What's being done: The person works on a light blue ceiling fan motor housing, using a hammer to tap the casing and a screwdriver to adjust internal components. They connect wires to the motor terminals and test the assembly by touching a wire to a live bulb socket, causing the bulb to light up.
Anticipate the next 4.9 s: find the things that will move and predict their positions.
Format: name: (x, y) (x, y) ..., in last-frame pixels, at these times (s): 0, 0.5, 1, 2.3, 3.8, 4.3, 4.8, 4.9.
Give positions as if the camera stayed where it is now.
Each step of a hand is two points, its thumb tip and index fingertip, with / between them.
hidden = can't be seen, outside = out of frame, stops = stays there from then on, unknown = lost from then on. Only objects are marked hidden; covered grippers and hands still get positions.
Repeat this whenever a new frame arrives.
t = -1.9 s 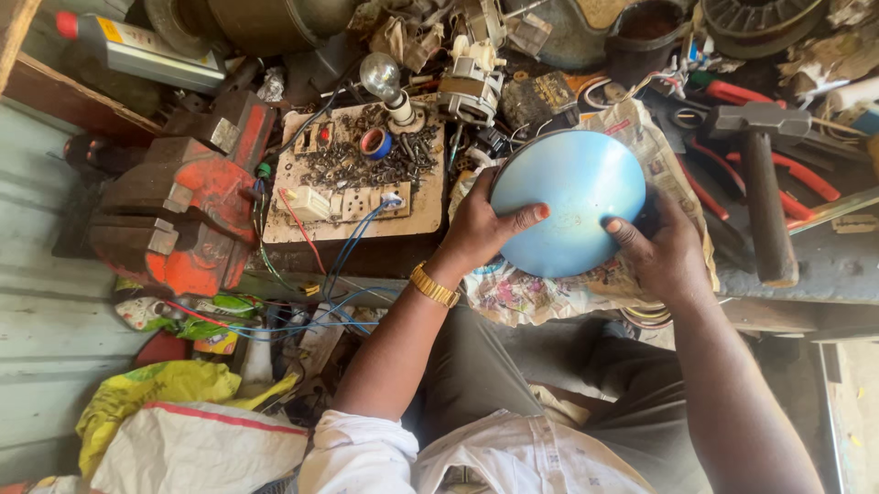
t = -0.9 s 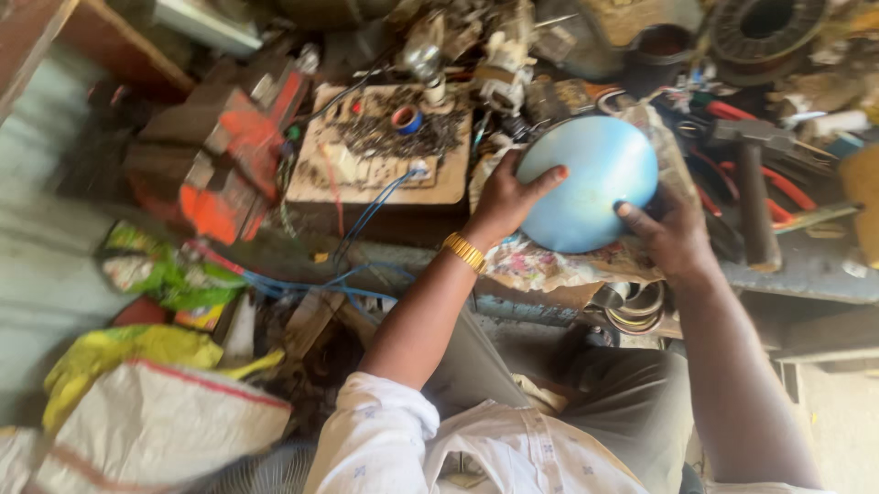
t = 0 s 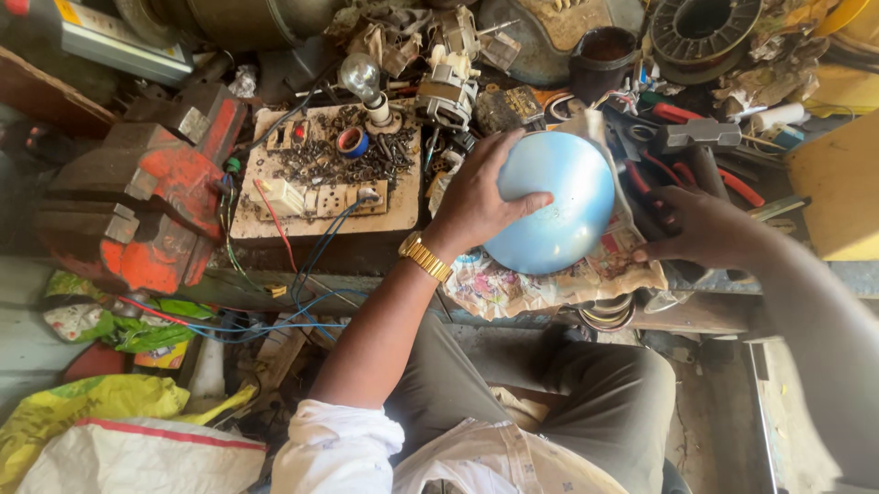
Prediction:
light blue ceiling fan motor housing: (549, 203) (550, 200) (547, 202) (540, 196) (554, 256) (554, 257) (558, 254) (552, 262)
small ball-peen hammer with black handle: (657, 226) (794, 138) (593, 283) (582, 261) (661, 238) stops
left hand: (549, 201)/(516, 130) (550, 197)/(525, 128) (548, 198)/(521, 128) (542, 192)/(510, 127) (544, 300)/(509, 228) (529, 292)/(494, 234) (538, 287)/(510, 213) (543, 300)/(533, 240)
right hand: (636, 255)/(649, 190) (765, 179)/(800, 131) (584, 314)/(625, 278) (577, 287)/(600, 248) (630, 270)/(616, 233) (634, 273)/(624, 239) (565, 279)/(636, 220) (555, 291)/(630, 228)

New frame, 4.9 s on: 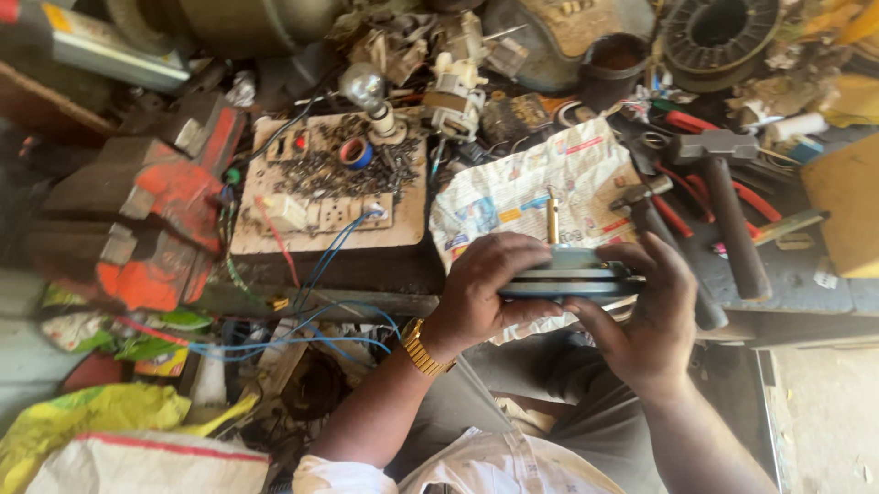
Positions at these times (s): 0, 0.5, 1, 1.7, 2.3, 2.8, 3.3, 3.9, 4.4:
light blue ceiling fan motor housing: (566, 277) (558, 273) (539, 259) (544, 264) (509, 258) (532, 262) (545, 268) (544, 262) (511, 248)
left hand: (556, 316)/(545, 256) (521, 299)/(505, 248) (490, 260)/(479, 219) (460, 248)/(480, 220) (435, 248)/(446, 217) (445, 236)/(467, 222) (470, 264)/(483, 229) (513, 279)/(483, 219) (448, 254)/(443, 207)
right hand: (568, 306)/(648, 242) (589, 312)/(610, 248) (565, 306)/(627, 234) (575, 303)/(611, 247) (564, 304)/(581, 264) (587, 306)/(604, 271) (604, 307)/(620, 268) (599, 297)/(613, 261) (556, 287)/(600, 239)

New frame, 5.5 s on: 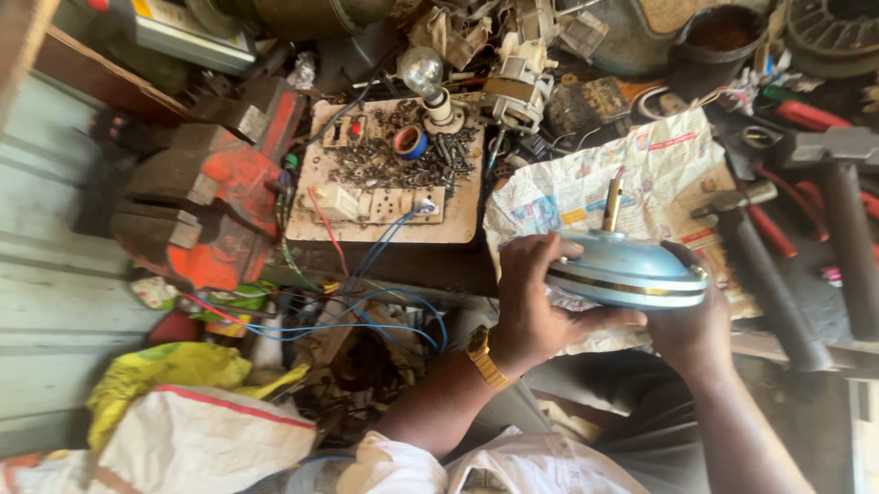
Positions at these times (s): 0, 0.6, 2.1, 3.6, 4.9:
light blue ceiling fan motor housing: (625, 272) (630, 271) (562, 233) (590, 250) (560, 259)
left hand: (630, 325)/(548, 235) (640, 322)/(560, 228) (523, 227)/(514, 165) (524, 165)/(556, 174) (492, 183)/(543, 183)
right hand: (638, 291)/(661, 247) (628, 299)/(642, 255) (632, 286)/(626, 265) (688, 276)/(659, 240) (599, 347)/(608, 276)

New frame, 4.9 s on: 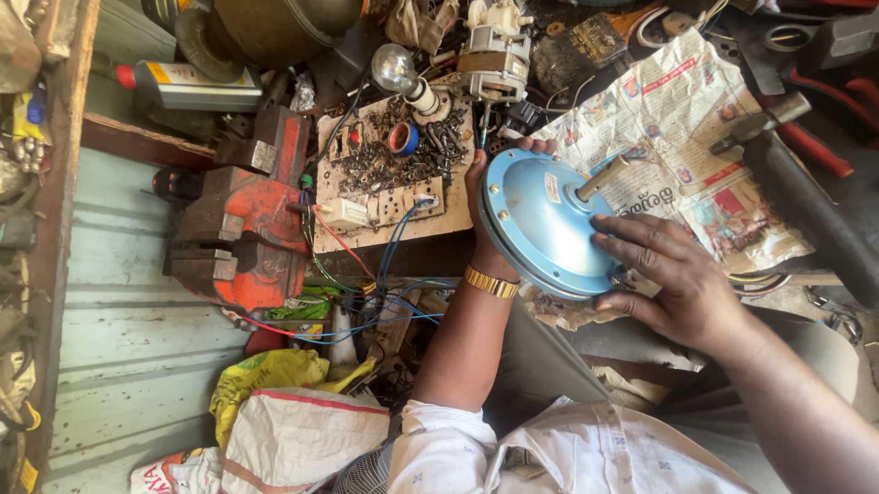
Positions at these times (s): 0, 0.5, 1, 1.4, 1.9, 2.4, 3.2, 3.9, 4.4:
light blue ceiling fan motor housing: (552, 224) (561, 212) (554, 207) (549, 195) (562, 184) stops
left hand: (478, 154)/(529, 144) (493, 153)/(537, 147) (562, 238)/(563, 194) (538, 218)/(559, 198) (509, 209)/(536, 135) (510, 202)/(537, 141) (508, 192)/(540, 153) (512, 193)/(532, 190) (517, 190)/(531, 191)
right hand: (600, 311)/(597, 238) (604, 293)/(607, 227) (579, 263)/(600, 208) (568, 271)/(586, 206) (579, 243)/(622, 160) (586, 243)/(623, 166) (612, 257)/(621, 170) stops

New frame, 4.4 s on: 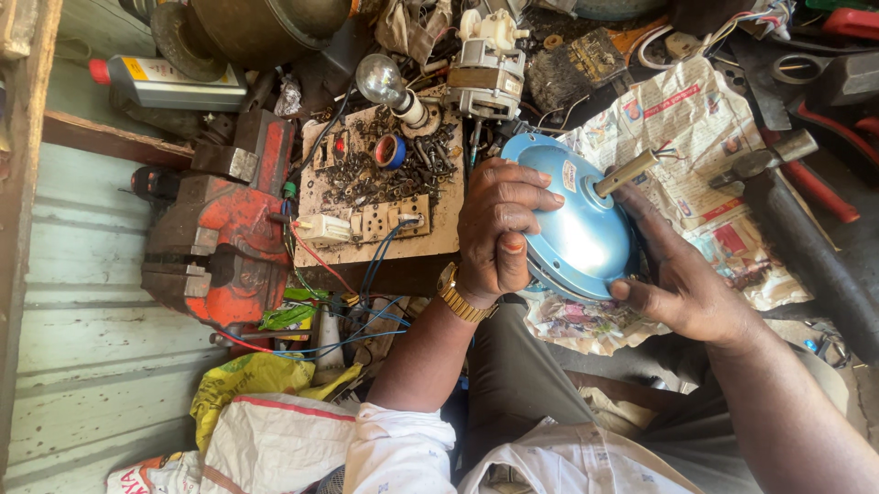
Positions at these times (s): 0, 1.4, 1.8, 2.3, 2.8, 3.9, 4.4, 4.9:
light blue ceiling fan motor housing: (567, 218) (733, 230) (632, 212) (620, 183) (610, 177) (613, 183) stops
small ball-peen hammer with black handle: (810, 247) (810, 247) (810, 247) (788, 206) (803, 244) (719, 238) (718, 237) (711, 240)
left hand: (514, 239)/(528, 230) (746, 172)/(658, 161) (630, 78)/(618, 113) (633, 47)/(595, 116) (632, 49)/(611, 100) (633, 61)/(602, 112) (623, 55)/(609, 94) (624, 63)/(603, 109)
right hand: (616, 292)/(620, 196) (708, 290)/(760, 182) (688, 251)/(696, 152) (754, 249)/(792, 171) (765, 275)/(794, 213) (732, 266)/(733, 204) (723, 262)/(713, 193) (735, 273)/(733, 212)

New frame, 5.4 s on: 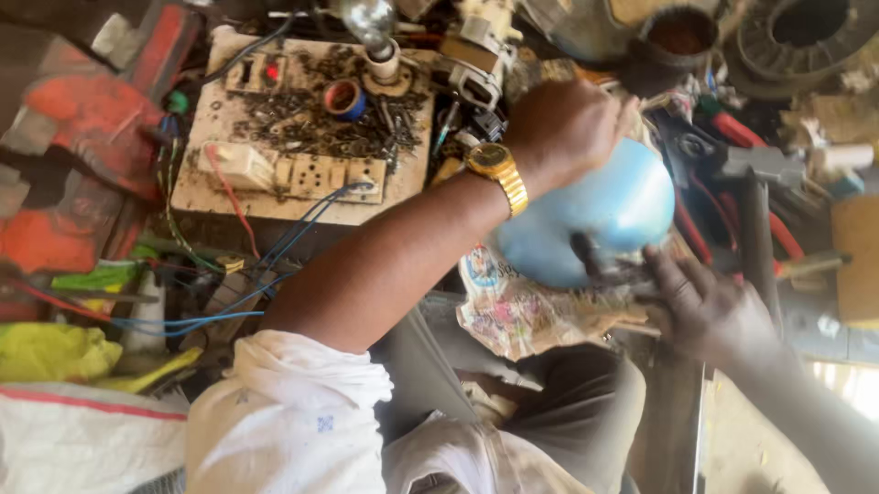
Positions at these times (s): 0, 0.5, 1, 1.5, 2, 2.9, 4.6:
light blue ceiling fan motor housing: (586, 214) (589, 219) (637, 314) (567, 353) (639, 228) (614, 269) (565, 271)
small ball-peen hammer with black handle: (640, 277) (714, 278) (809, 277) (842, 304) (842, 304) (842, 304) hidden
blue test wires with red ends: (179, 322) (179, 322) (179, 322) (179, 322) (179, 322) (179, 322) (211, 328)
left hand: (635, 122)/(601, 146) (631, 107)/(588, 148) (663, 266)/(608, 258) (512, 360)/(527, 357) (557, 189)/(566, 174) (620, 280)/(618, 247) (10, 321)/(3, 331)
right hand: (649, 308)/(653, 247) (717, 321)/(749, 259) (752, 298)/(777, 266) (629, 353)/(602, 333) (625, 305)/(639, 259) (640, 293)/(677, 244) (570, 336)/(564, 307)

